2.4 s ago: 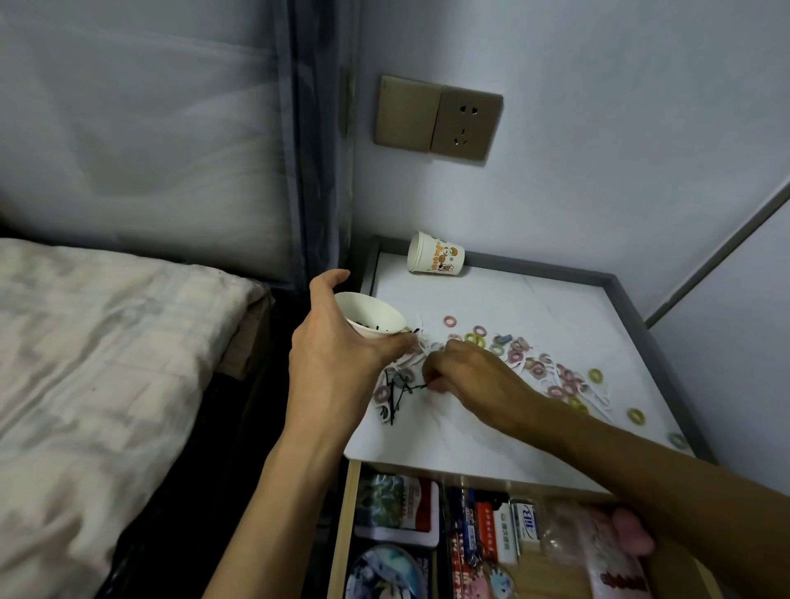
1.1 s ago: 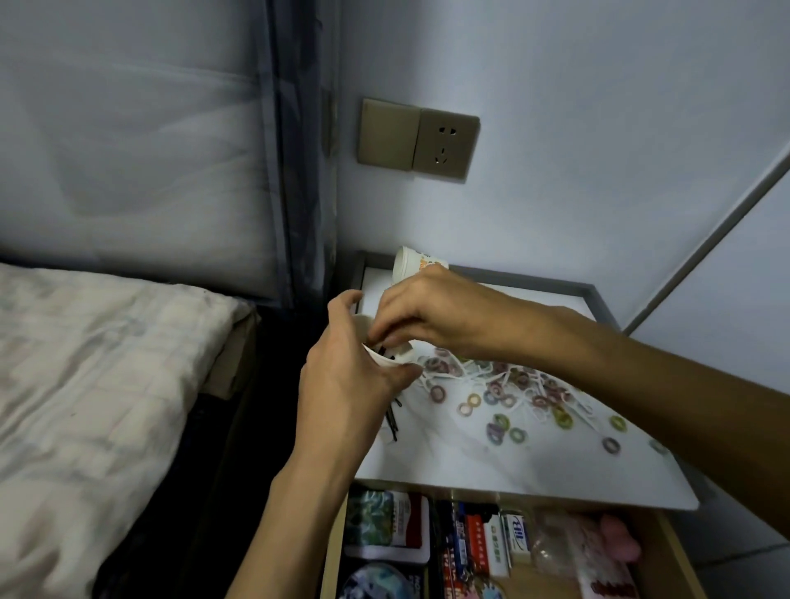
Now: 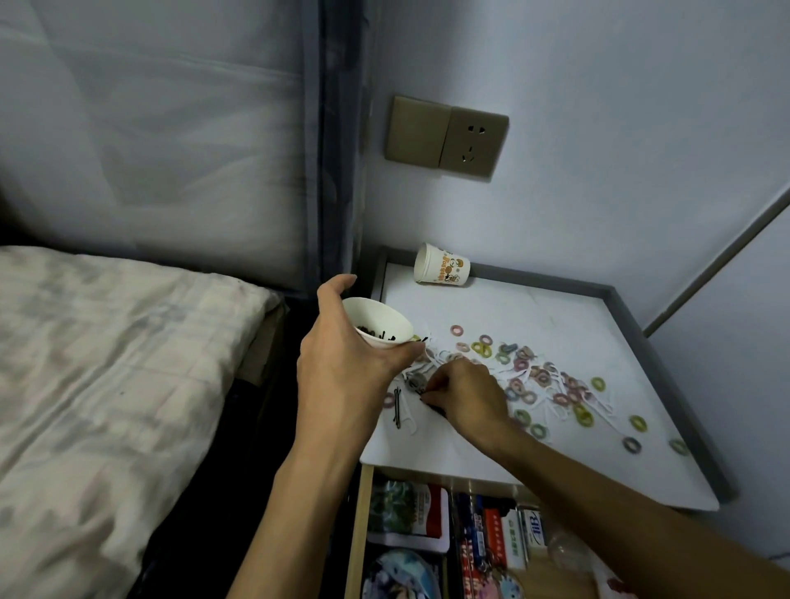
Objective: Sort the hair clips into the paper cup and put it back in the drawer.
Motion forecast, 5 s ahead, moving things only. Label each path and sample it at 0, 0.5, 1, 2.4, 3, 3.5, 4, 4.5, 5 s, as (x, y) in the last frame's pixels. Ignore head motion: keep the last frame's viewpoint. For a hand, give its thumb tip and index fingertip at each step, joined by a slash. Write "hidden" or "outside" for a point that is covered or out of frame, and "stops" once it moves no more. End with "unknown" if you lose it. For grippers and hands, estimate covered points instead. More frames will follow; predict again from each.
white paper cup: (378, 325) (391, 327) (399, 332) (351, 320) (339, 315) (344, 316) (368, 318) (349, 317) (350, 319)
black hair clips: (418, 392) (427, 406) (434, 320) hidden hidden hidden hidden hidden hidden
black hair clips: hidden hidden hidden (417, 353) (387, 339) (412, 328) (376, 326) hidden hidden
left hand: (426, 345)/(360, 272) (441, 346)/(372, 273) (442, 357)/(385, 278) (397, 341)/(335, 269) (386, 332)/(322, 266) (388, 333)/(324, 269) (412, 340)/(357, 267) (394, 338)/(332, 266) (394, 339)/(332, 270)
right hand: (422, 393)/(426, 393) (440, 404)/(441, 399) (456, 322)/(450, 325) (429, 347)/(433, 351) (399, 344)/(394, 345) (423, 326)/(426, 329) (374, 324)/(359, 318) (415, 353)/(400, 352) (422, 363)/(413, 364)

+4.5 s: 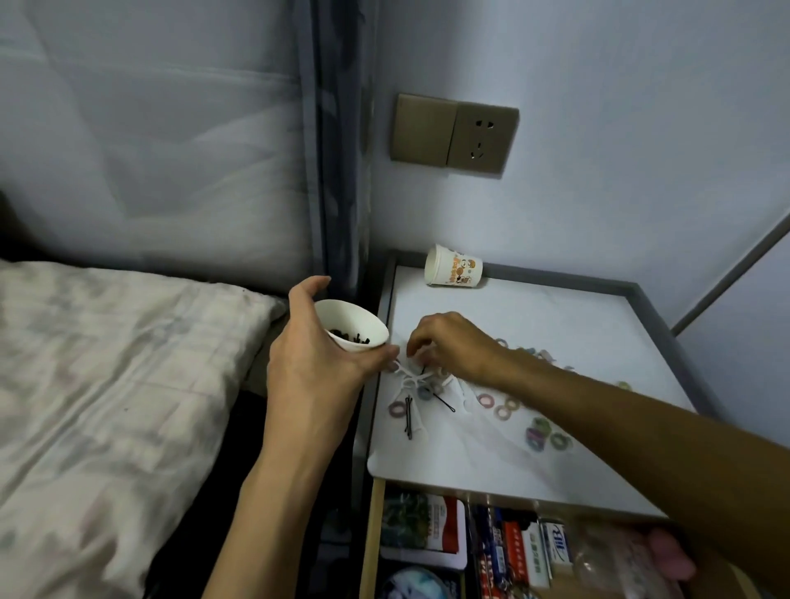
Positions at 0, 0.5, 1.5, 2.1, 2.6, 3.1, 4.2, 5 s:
white paper cup: (352, 327) (351, 330) (360, 328) (364, 329) (361, 331) (350, 330) (364, 332) (623, 487)
black hair clips: (443, 403) (443, 403) (443, 403) (427, 389) (435, 358) (404, 420) (424, 354) hidden
left hand: (399, 348)/(333, 275) (399, 349)/(334, 279) (410, 343)/(340, 274) (413, 343)/(343, 273) (411, 343)/(340, 274) (400, 341)/(329, 275) (414, 347)/(347, 278) (618, 520)/(564, 377)
right hand: (425, 360)/(410, 359) (433, 370)/(424, 371) (449, 365)/(450, 361) (444, 386)/(450, 390) (443, 358)/(440, 364) (405, 405)/(399, 407) (439, 348)/(432, 348) (604, 447)/(591, 440)

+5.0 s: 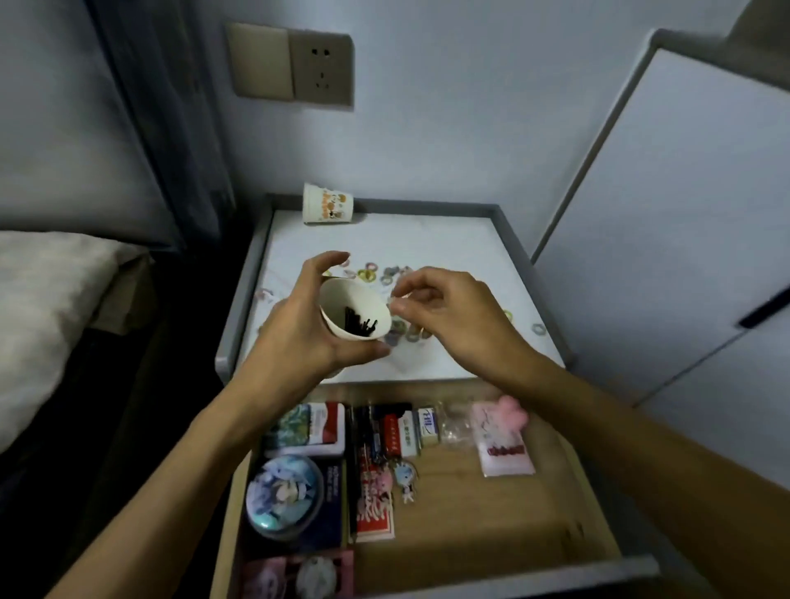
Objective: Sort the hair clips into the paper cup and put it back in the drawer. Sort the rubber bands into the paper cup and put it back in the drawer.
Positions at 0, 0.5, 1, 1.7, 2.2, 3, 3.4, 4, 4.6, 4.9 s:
white paper cup: (354, 311) (511, 427) (519, 493) (554, 527) (558, 517) stops
paper cup with orange print: (328, 205) (328, 205) (328, 205) (328, 205) (328, 205) (320, 205) (308, 219) (316, 218) (324, 206) (324, 206)
paper cup with orange print: hidden hidden hidden hidden hidden (306, 204) (286, 217) (262, 215) (379, 292) (386, 311)
left hand: (402, 360)/(361, 259) (547, 414)/(498, 382) (503, 467)/(504, 485) (541, 493)/(540, 501) (429, 365)/(431, 362) (273, 225)/(278, 223) (294, 202)/(268, 199) (263, 201)/(242, 189) (410, 268)/(346, 231) (426, 303)/(359, 264)
right hand: (401, 312)/(396, 311) (539, 405)/(536, 427) (556, 439)/(544, 441) (566, 427)/(554, 426) (486, 395)/(469, 391) (322, 228)/(319, 185) (303, 242)/(288, 196) (320, 248)/(309, 195) (398, 330)/(383, 271) (462, 323)/(459, 295)

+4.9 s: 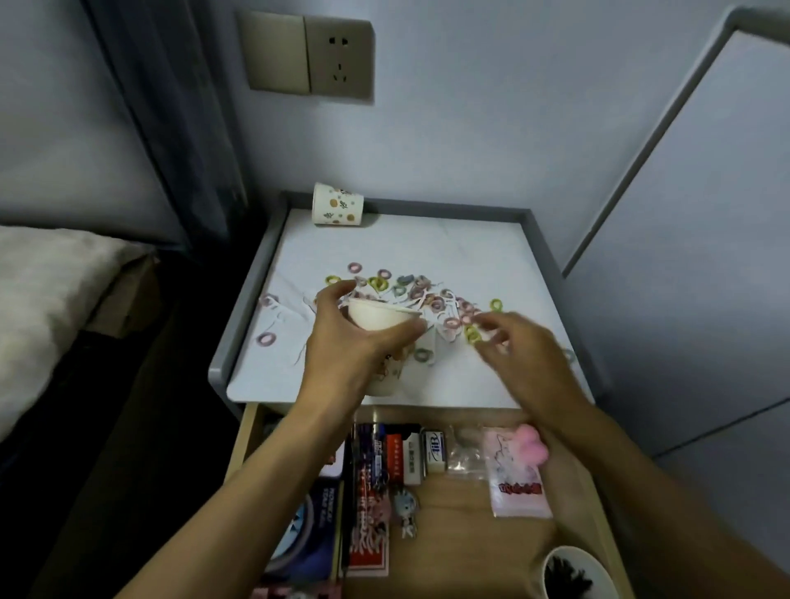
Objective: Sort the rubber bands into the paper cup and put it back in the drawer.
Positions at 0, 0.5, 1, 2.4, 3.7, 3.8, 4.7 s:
paper cup with orange print: (384, 331) (407, 333) (391, 329) (422, 340) (341, 291) (344, 289) (348, 292)
white floss picks: hidden hidden (487, 318) (440, 341) hidden hidden hidden
white floss picks: hidden hidden hidden hidden (445, 301) (446, 302) (474, 263)
left hand: (429, 326)/(358, 275) (447, 338)/(390, 281) (430, 333)/(374, 270) (451, 386)/(423, 276) (384, 316)/(326, 233) (388, 316)/(329, 232) (392, 319)/(333, 235)
right hand: (475, 343)/(473, 311) (479, 334)/(492, 314) (474, 329)/(497, 334) (431, 349)/(417, 336) (440, 309)/(459, 310) (444, 311)/(460, 314) (466, 277)/(479, 282)

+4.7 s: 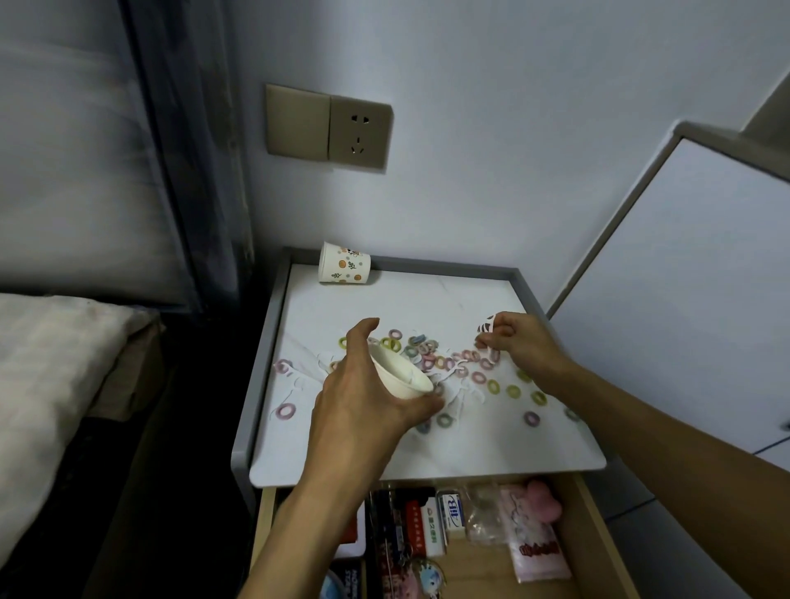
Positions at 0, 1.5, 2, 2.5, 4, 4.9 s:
white floss picks: (486, 327) (504, 311) (418, 359) hidden hidden hidden
white floss picks: hidden hidden hidden hidden (464, 369) (481, 369)
right hand: (479, 341)/(493, 346) (495, 314)/(485, 323) (428, 359)/(439, 369) (453, 333)/(447, 341) (469, 366)/(489, 374) (481, 387)/(486, 371)

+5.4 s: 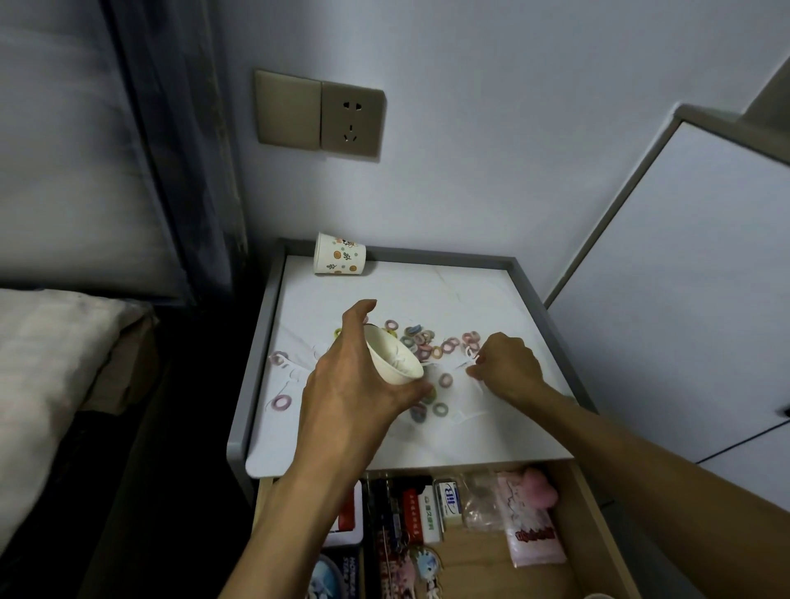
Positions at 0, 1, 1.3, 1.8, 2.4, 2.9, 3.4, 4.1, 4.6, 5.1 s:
paper cup with orange print: (393, 356) (396, 356) (403, 360) (412, 368) (398, 357) (396, 355) (391, 354) (382, 354) (388, 356) (354, 341)
white floss picks: (470, 358) (478, 359) (485, 361) (413, 358) hidden hidden hidden hidden hidden hidden
white floss picks: hidden hidden hidden hidden (473, 411) (462, 363) (465, 354) (461, 347) (402, 337) hidden
left hand: (433, 385)/(378, 297) (439, 386)/(380, 296) (447, 391)/(390, 304) (448, 401)/(397, 302) (439, 393)/(383, 298) (436, 387)/(379, 296) (432, 386)/(375, 295) (425, 386)/(368, 296) (431, 385)/(373, 296) (401, 371)/(333, 279)
right hand: (466, 369)/(482, 361) (491, 359)/(485, 356) (504, 356)/(494, 354) (421, 347)/(405, 336) (484, 405)/(487, 403) (460, 378)/(458, 358) (474, 349)/(474, 345) (461, 349)/(463, 346) (409, 333)/(395, 328) (419, 329)/(412, 312)

